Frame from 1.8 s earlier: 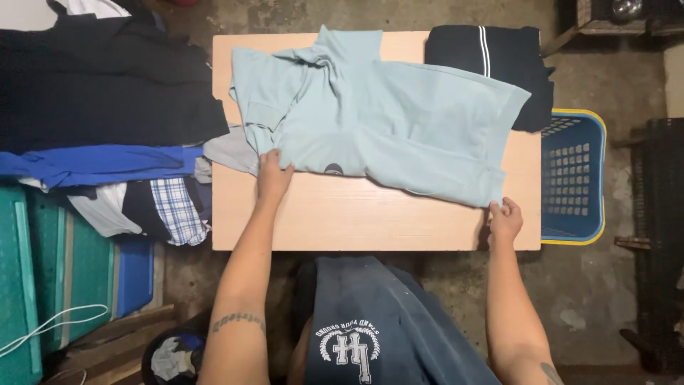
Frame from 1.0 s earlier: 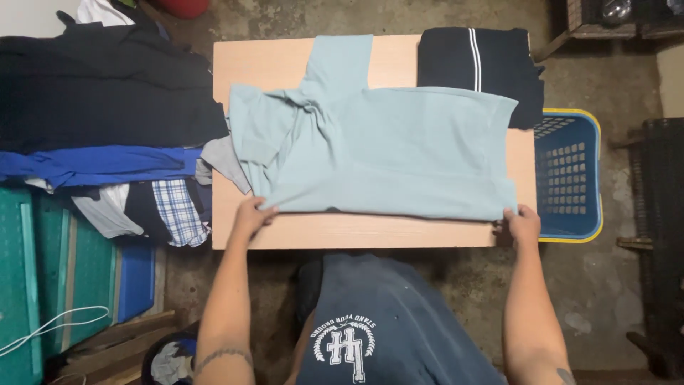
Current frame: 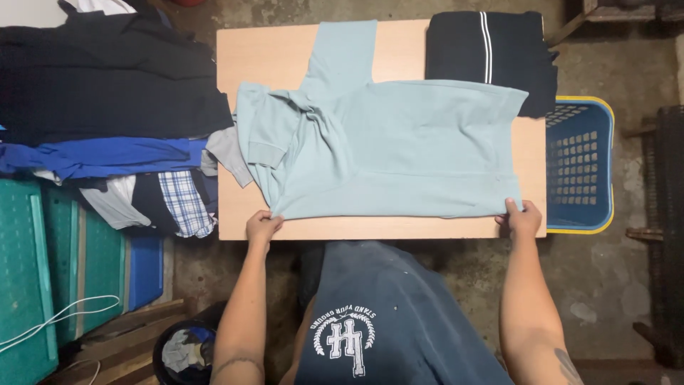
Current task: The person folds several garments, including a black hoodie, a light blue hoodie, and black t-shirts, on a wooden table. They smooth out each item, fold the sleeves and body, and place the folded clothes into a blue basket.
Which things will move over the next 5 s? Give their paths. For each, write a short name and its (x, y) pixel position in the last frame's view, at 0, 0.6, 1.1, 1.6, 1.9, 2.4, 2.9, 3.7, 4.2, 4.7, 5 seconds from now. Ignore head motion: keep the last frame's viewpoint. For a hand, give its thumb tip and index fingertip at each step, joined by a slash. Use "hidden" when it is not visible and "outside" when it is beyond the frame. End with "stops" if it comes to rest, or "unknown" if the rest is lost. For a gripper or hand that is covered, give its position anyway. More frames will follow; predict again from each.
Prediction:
left hand: (283, 215)/(275, 219) (283, 156)/(263, 145) (281, 115)/(265, 111) (349, 208)/(346, 198) (342, 165)/(344, 169) (328, 176)/(335, 173) (319, 183)/(324, 182) (295, 193)/(294, 192) (309, 136)/(305, 123) (304, 81)/(297, 82) (298, 83)/(299, 86)
right hand: (509, 197)/(511, 202) (448, 193)/(457, 179) (363, 205)/(366, 185) (413, 184)/(410, 190) (442, 196)/(456, 182) (511, 167)/(516, 162) (494, 195)/(493, 186) (507, 196)/(516, 197) (486, 132)/(495, 112) (499, 94)/(503, 87) (512, 110)/(514, 105)

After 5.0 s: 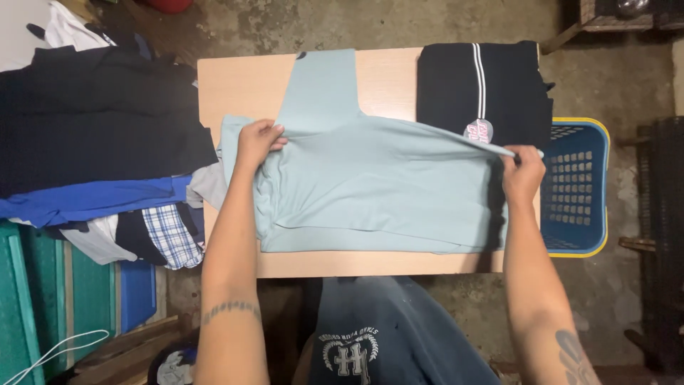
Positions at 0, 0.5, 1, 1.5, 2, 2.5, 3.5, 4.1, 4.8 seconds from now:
light blue hoodie: (369, 180) (368, 197) (364, 197) (354, 203) (364, 204) (375, 213) (376, 207) (394, 218) (378, 225)
left hand: (281, 126)/(283, 127) (279, 182)/(275, 180) (314, 126)/(293, 110) (330, 185)/(328, 172) (331, 234)/(319, 230) (335, 220)/(334, 215) (293, 237)/(280, 223) (277, 185)/(270, 181) (201, 241)/(196, 228)
right hand: (504, 155)/(506, 151) (495, 204)/(497, 193) (443, 208)/(439, 189) (376, 158)/(368, 152) (422, 172)/(383, 164) (503, 213)/(507, 193) (501, 205)/(515, 194) (325, 278)/(311, 262) (322, 265)/(315, 240)

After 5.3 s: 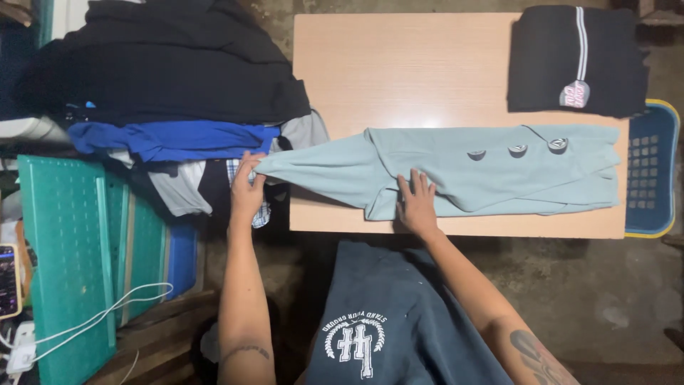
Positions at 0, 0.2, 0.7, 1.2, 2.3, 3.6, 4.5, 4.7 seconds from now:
light blue hoodie: (460, 171) (462, 170) (480, 170) (476, 168) (433, 162) (480, 169) (611, 100) (599, 60)
left hand: (265, 172)/(263, 164) (276, 164)/(277, 152) (469, 181)/(473, 150) (491, 180)/(486, 146) (412, 159)/(405, 152) (472, 173)/(484, 166) (559, 93)/(536, 75) (561, 54)/(541, 35)
right hand: (399, 204)/(401, 176) (400, 210)/(399, 183) (467, 217)/(460, 201) (570, 162)/(610, 153) (457, 170)/(450, 148) (478, 174)/(491, 149) (676, 102)/(664, 86) (651, 69)/(645, 55)

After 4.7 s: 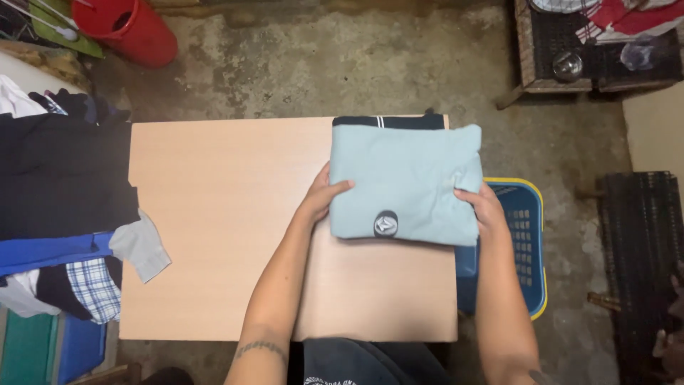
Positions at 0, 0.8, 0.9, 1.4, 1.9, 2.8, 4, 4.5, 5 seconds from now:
light blue hoodie: (404, 184) (382, 168) stops
black hoodie with blue hand graphic: (62, 176) (62, 176) (62, 176) (62, 176) (62, 176) (48, 227) (263, 251) (267, 248) (249, 274)
left hand: (352, 185)/(345, 159) (313, 214)/(315, 203) (298, 235)/(301, 223) (119, 280)/(119, 269) (26, 226)/(42, 232) outside (29, 329)/(19, 311) (180, 293)/(171, 268) (99, 327)/(124, 291)
right hand: (455, 193)/(455, 176) (400, 199)/(394, 190) (348, 228)/(338, 217) (113, 293)/(102, 276) (60, 249)/(47, 232) (2, 333)/(9, 317) (267, 297)/(269, 269) (209, 301)/(219, 291) (282, 314)/(289, 302)

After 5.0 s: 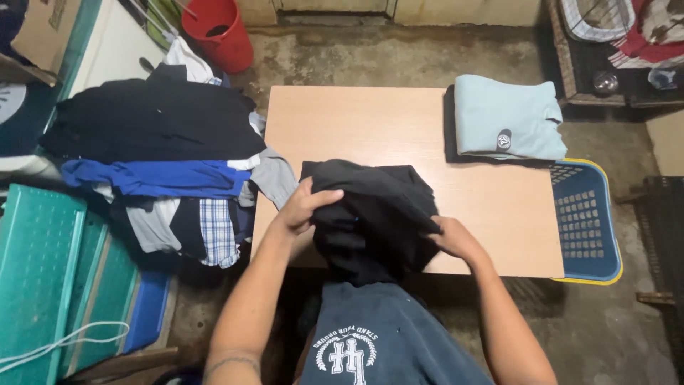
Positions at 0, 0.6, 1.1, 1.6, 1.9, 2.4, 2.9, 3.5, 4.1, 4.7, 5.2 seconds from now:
black hoodie with blue hand graphic: (372, 219) (369, 212) (386, 112) (410, 140) (398, 170) (397, 176) (390, 162) (392, 164) (391, 167) (413, 104) (398, 170)
left hand: (338, 193)/(339, 178) (279, 199)/(273, 180) (270, 82)/(257, 72) (267, 204)/(260, 188) (296, 235)/(289, 225) (302, 222)/(287, 218) (313, 141)/(309, 136) (283, 194)/(274, 195) (286, 201)/(272, 201) (241, 149)/(232, 153) (281, 227)/(278, 222)
right hand: (426, 238)/(427, 231) (513, 232)/(515, 226) (532, 104)/(533, 86) (532, 228)/(527, 217) (479, 254)/(477, 243) (483, 259)/(483, 251) (490, 216)/(495, 208) (487, 221)/(499, 213) (504, 197)/(510, 190) (588, 146)/(604, 148) (504, 227)/(511, 223)

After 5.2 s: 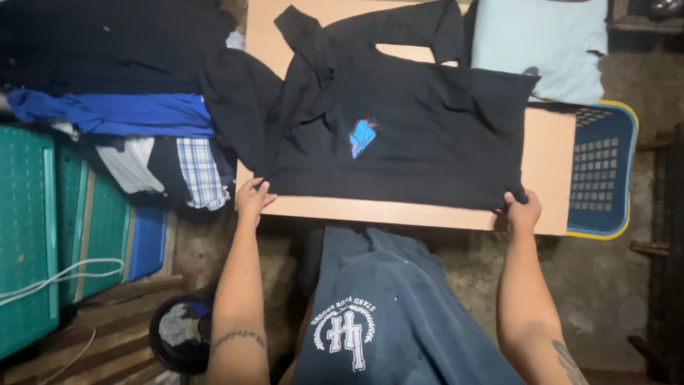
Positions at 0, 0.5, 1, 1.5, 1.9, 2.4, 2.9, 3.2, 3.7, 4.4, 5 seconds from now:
black hoodie with blue hand graphic: (395, 128) (394, 127) (389, 121) (385, 120) (370, 117) (387, 123) (397, 123) (400, 120) (405, 122) (390, 119) (383, 123)
left hand: (268, 185)/(264, 179) (278, 171)/(274, 163) (292, 133)/(283, 124) (313, 122)/(305, 98) (312, 89)/(308, 82) (321, 170)/(320, 143) (295, 176)/(302, 159) (298, 176)/(304, 167) (304, 175)/(308, 160) (305, 67)/(294, 48) (297, 55)/(295, 51)
right hand: (506, 192)/(514, 188) (470, 184)/(482, 167) (459, 159)/(461, 157) (450, 165)/(454, 148) (364, 142)/(366, 135) (338, 128)/(351, 119) (468, 168)/(484, 162) (506, 154)/(516, 146) (479, 180)/(489, 181) (497, 92)/(507, 71) (511, 126)/(515, 118)

